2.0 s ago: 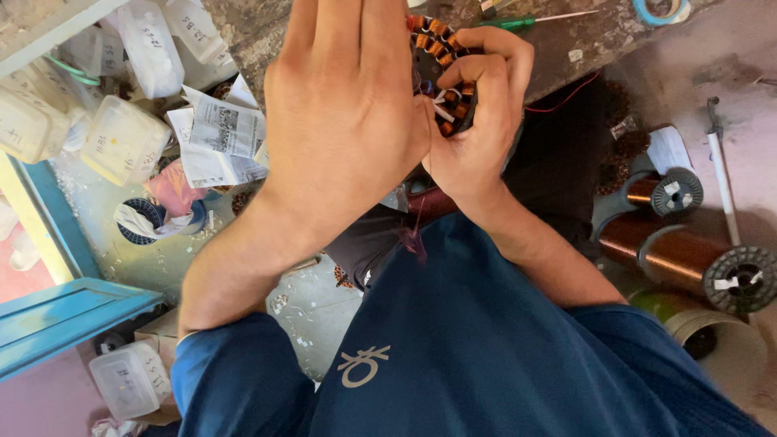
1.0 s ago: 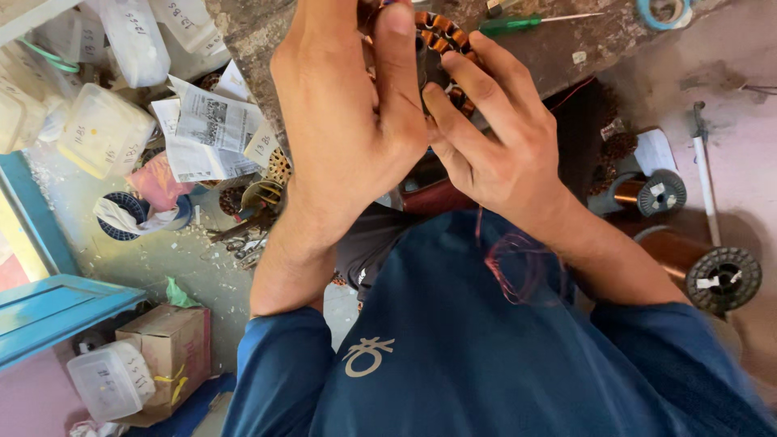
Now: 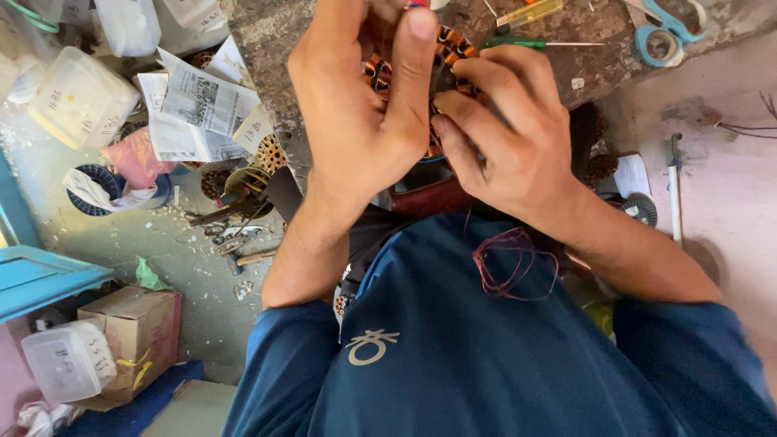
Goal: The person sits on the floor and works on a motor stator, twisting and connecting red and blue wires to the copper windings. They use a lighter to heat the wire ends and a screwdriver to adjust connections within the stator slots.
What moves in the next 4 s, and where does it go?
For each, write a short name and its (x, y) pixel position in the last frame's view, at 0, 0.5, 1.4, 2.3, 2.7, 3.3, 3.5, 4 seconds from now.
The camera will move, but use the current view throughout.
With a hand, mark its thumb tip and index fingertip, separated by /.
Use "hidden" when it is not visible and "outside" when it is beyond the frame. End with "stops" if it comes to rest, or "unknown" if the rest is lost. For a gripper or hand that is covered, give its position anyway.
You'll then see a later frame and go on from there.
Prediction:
copper-wound motor stator with lead wires: (425, 87) (424, 97) (422, 91) (410, 95) (409, 102) (410, 101) (412, 109) (400, 99)
thin tangled copper wire: (507, 259) (453, 199) hidden hidden (409, 188) (439, 151) (428, 135) (431, 141)
left hand: (424, 13)/(406, 20) (449, 41)/(426, 46) (429, 8)/(408, 26) (422, 15)/(399, 36) (429, 34)/(402, 53) (426, 38)/(405, 50) (429, 46)/(404, 53) (403, 15)/(383, 67)
right hand: (439, 120)/(444, 98) (433, 105)/(460, 90) (431, 108)/(435, 86) (431, 133)/(424, 93) (420, 104)/(441, 78) (429, 103)/(431, 72) (435, 108)/(435, 79) (419, 108)/(420, 78)

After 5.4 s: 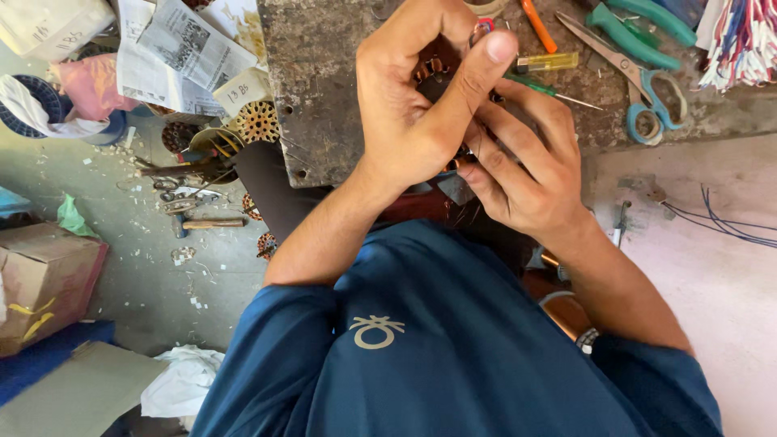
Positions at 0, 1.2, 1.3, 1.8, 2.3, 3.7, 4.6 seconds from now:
copper-wound motor stator with lead wires: (455, 109) (450, 109) (448, 109) (443, 113) (461, 125) (462, 126) (455, 131)
left hand: (499, 37)/(469, 75) (496, 8)/(468, 23) (487, 14)/(460, 33) (492, 43)/(467, 41) (491, 60)/(505, 35) (474, 74)/(490, 56) (495, 112)/(488, 97)
right hand: (450, 160)/(462, 120) (448, 173)/(470, 116) (451, 169)/(468, 115) (476, 133)/(482, 110) (528, 75)/(517, 40) (496, 76)/(536, 67) (525, 118)/(542, 101)

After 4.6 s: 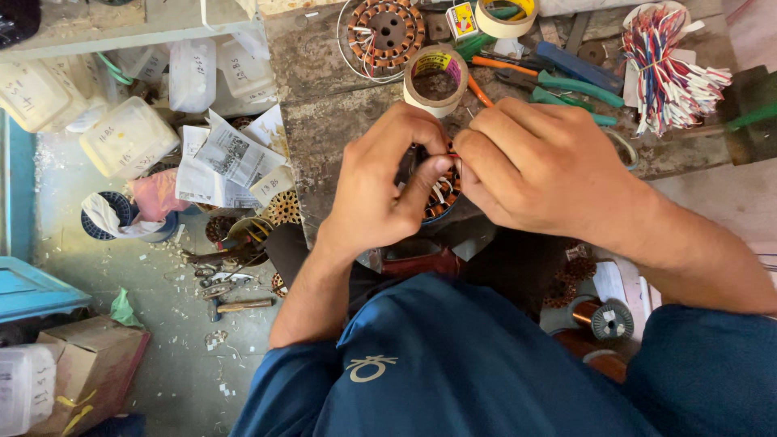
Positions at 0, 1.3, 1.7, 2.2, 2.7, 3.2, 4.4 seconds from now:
left hand: (446, 161)/(436, 151) (463, 136)/(460, 138) (444, 131)/(446, 141) (422, 135)/(411, 127) (419, 155)/(407, 156) (450, 161)/(442, 131) (388, 185)/(370, 172)
right hand: (467, 163)/(472, 149) (475, 143)/(480, 132) outside (597, 31)/(597, 39) (511, 74)/(523, 41) (453, 134)/(471, 117) (525, 150)/(546, 153)

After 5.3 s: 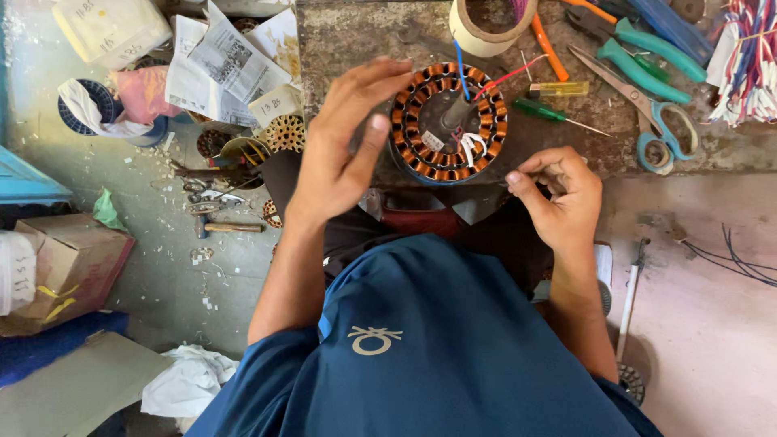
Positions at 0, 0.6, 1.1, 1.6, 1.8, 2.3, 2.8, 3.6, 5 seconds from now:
copper-wound motor stator with lead wires: (448, 124) (463, 126) (450, 128) (441, 131) (446, 128) (443, 127) (465, 134) (457, 136) (463, 127)
yellow lighter: (559, 89) (559, 89) (559, 89) (559, 89) (559, 89) (559, 89) (559, 89) (571, 100) (546, 171)
left hand: (386, 118)/(401, 80) (442, 125)/(462, 95) (440, 109)/(452, 85) (442, 134)/(425, 96) (478, 121)/(450, 104) (452, 115)/(447, 77) (478, 135)/(484, 104) (479, 169)/(470, 153) (448, 132)/(422, 56)
right hand: (512, 174)/(527, 168) (508, 178)/(523, 171) (510, 180)/(524, 173) (513, 181)/(527, 174) (513, 178)/(526, 173) (511, 173)/(525, 169) (515, 167)/(528, 165) (570, 108)/(581, 79) (520, 165)/(560, 146)

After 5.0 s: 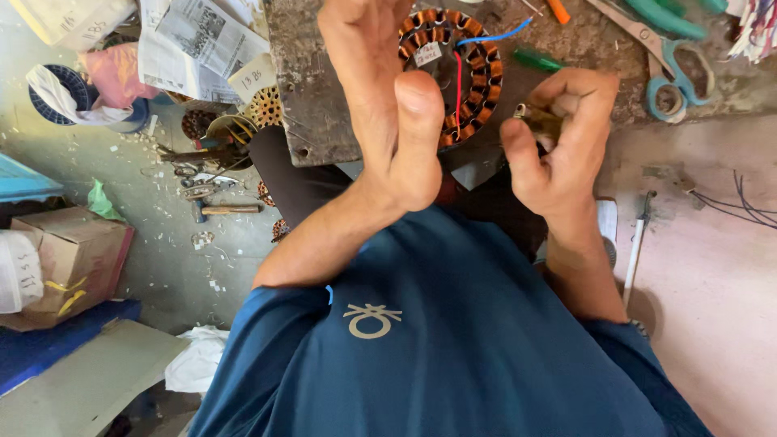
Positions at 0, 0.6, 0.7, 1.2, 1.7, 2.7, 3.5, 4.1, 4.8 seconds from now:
yellow lighter: (540, 121) (499, 125) (499, 126) (498, 135) (494, 136) (657, 94) (619, 27) stops
left hand: (416, 86)/outside (433, 68)/(496, 44) (433, 69)/(486, 47) (453, 40)/(516, 41) (466, 38)/(512, 51) (397, 66)/(436, 17) (439, 150)/(402, 112) (440, 142)/(397, 99) (441, 131)/(428, 111)
right hand: (511, 118)/(556, 91) (466, 121)/(505, 93) (464, 121)/(503, 97) (463, 133)/(504, 112) (458, 136)/(494, 114) (587, 86)/(625, 79) (609, 174)/(638, 137) (522, 161)/(558, 162) (501, 112)/(512, 100)

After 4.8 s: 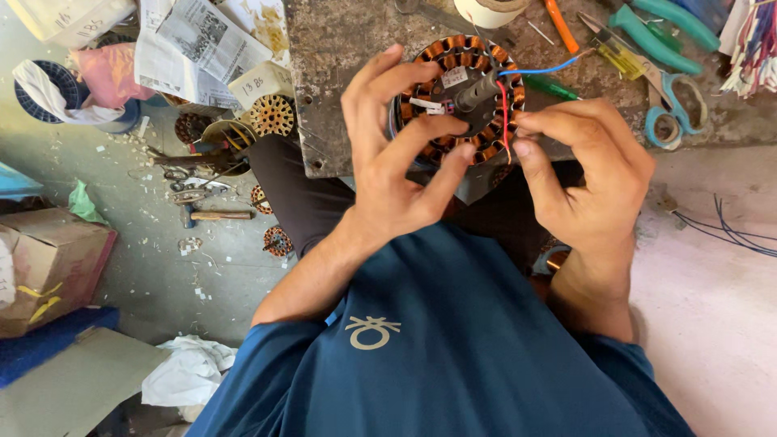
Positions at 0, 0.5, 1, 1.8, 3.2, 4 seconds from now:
left hand: (461, 146)/(451, 127) (475, 139)/(475, 126) (476, 142)/(475, 129) (475, 140)/(475, 127) (467, 149)/(471, 132) (470, 142)/(468, 132)
right hand: (519, 132)/(533, 122) (517, 120)/(517, 114) (519, 120)/(514, 113) (502, 126)/(513, 119) (501, 154)/(474, 139) (516, 130)/(492, 129)

